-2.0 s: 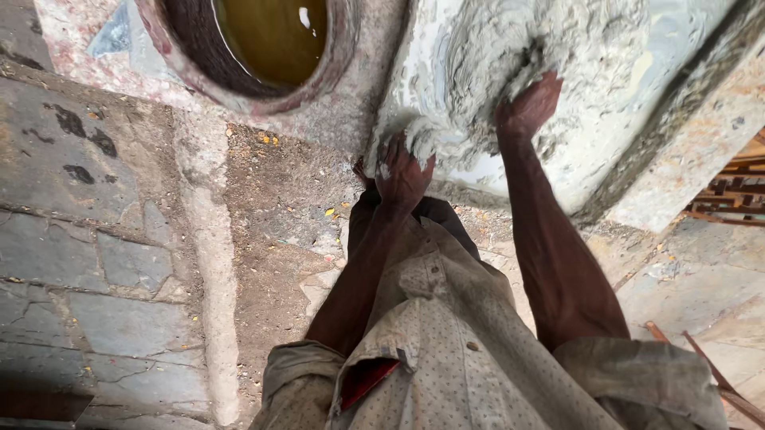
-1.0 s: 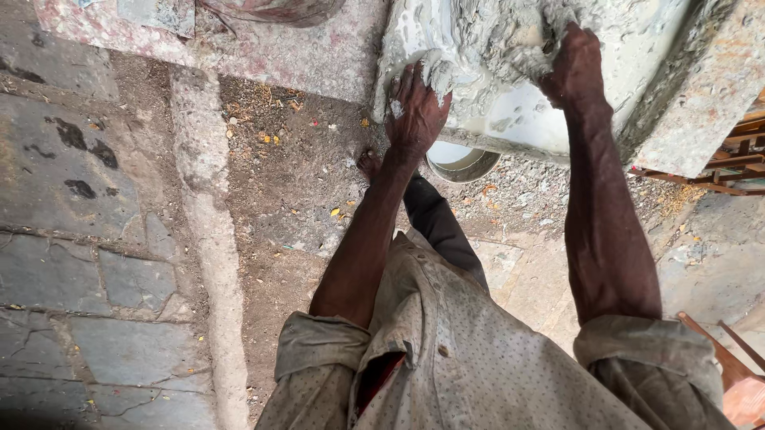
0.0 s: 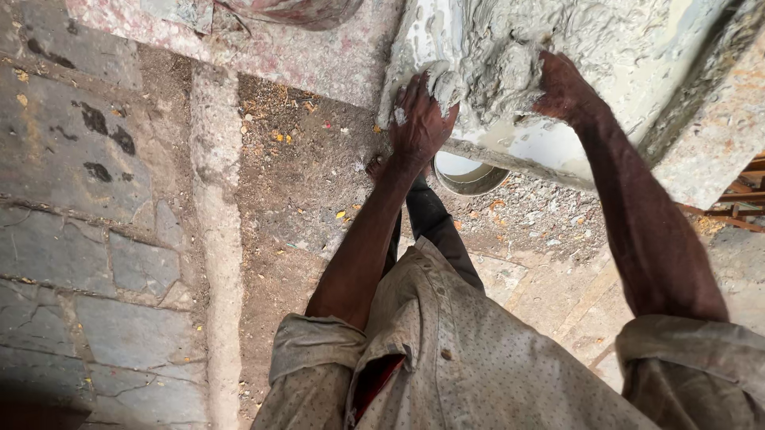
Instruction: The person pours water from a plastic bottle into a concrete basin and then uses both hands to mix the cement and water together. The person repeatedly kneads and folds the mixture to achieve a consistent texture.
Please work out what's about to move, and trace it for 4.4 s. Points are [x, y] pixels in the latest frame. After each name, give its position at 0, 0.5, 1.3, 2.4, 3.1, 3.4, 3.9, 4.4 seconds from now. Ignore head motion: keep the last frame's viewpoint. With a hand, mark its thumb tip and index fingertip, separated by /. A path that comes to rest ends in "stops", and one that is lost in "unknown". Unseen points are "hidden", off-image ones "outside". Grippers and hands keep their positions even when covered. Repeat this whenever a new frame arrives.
wet gray cement mixture: [508, 62] [527, 52] [524, 61] [573, 63] [573, 63] [573, 63] [573, 63] [550, 84]
left hand: [455, 112]/[433, 103] [454, 108]/[431, 103] [456, 101]/[431, 95] [459, 109]/[431, 105] [461, 108]/[432, 95] [459, 108]/[439, 84] [454, 114]/[424, 87] [452, 116]/[425, 96]
right hand: [521, 100]/[525, 64] [547, 95]/[561, 61] [579, 88]/[579, 44] [677, 46]/[724, 11] [688, 33]/[725, 15] [662, 34]/[690, 23] [637, 98]/[657, 97] [603, 116]/[620, 98]

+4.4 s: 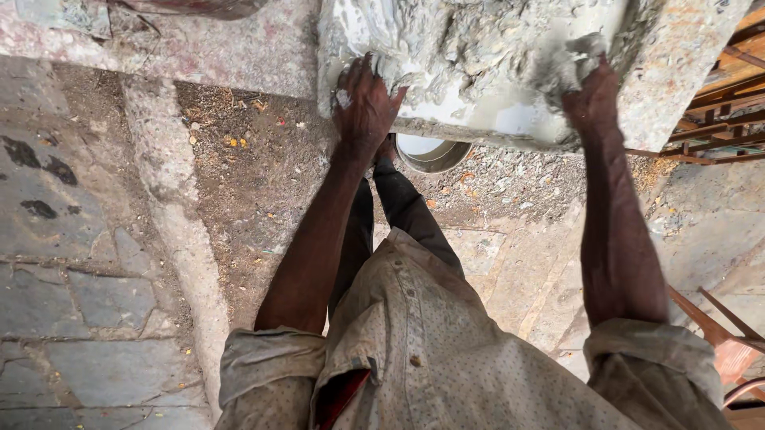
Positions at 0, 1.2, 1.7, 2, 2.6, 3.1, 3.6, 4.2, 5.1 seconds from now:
wet gray cement mixture: [484, 42] [393, 13] [359, 53] [394, 44] [373, 58] [348, 70] [337, 79] [341, 72] [367, 65]
left hand: [407, 92]/[378, 75] [385, 78]/[350, 57] [372, 65]/[349, 69] [368, 65]/[345, 66] [366, 64]/[342, 44] [365, 61]/[340, 49] [364, 61]/[338, 45] [365, 55]/[340, 48] [363, 53]/[339, 42]
right hand: [559, 70]/[573, 49] [496, 14]/outside [493, 28]/[517, 3] [489, 64]/[505, 18] [454, 56]/[461, 47] [447, 39]/[449, 10] [453, 67]/[453, 66] [457, 54]/[459, 55] [475, 69]/[479, 30]

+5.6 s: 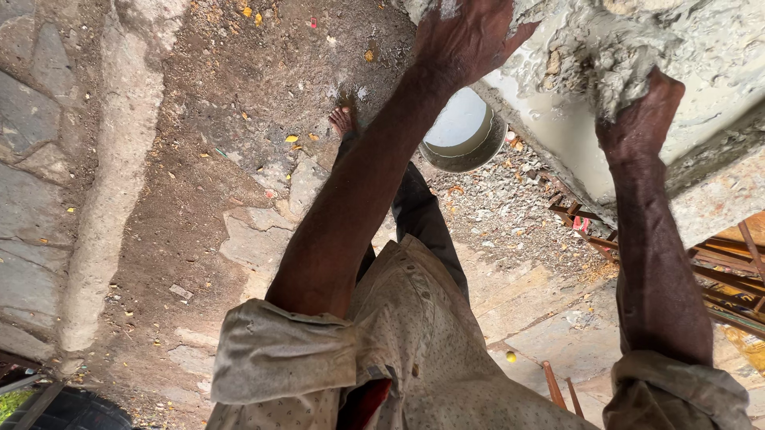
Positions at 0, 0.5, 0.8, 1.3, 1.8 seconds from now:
wet gray cement mixture: [616, 54] [614, 48] [584, 44] [572, 64] [564, 76]
right hand: [600, 103]/[642, 75] [595, 108]/[631, 73] [586, 81]/[588, 79] [563, 119]/[575, 128] [551, 134]/[562, 137]

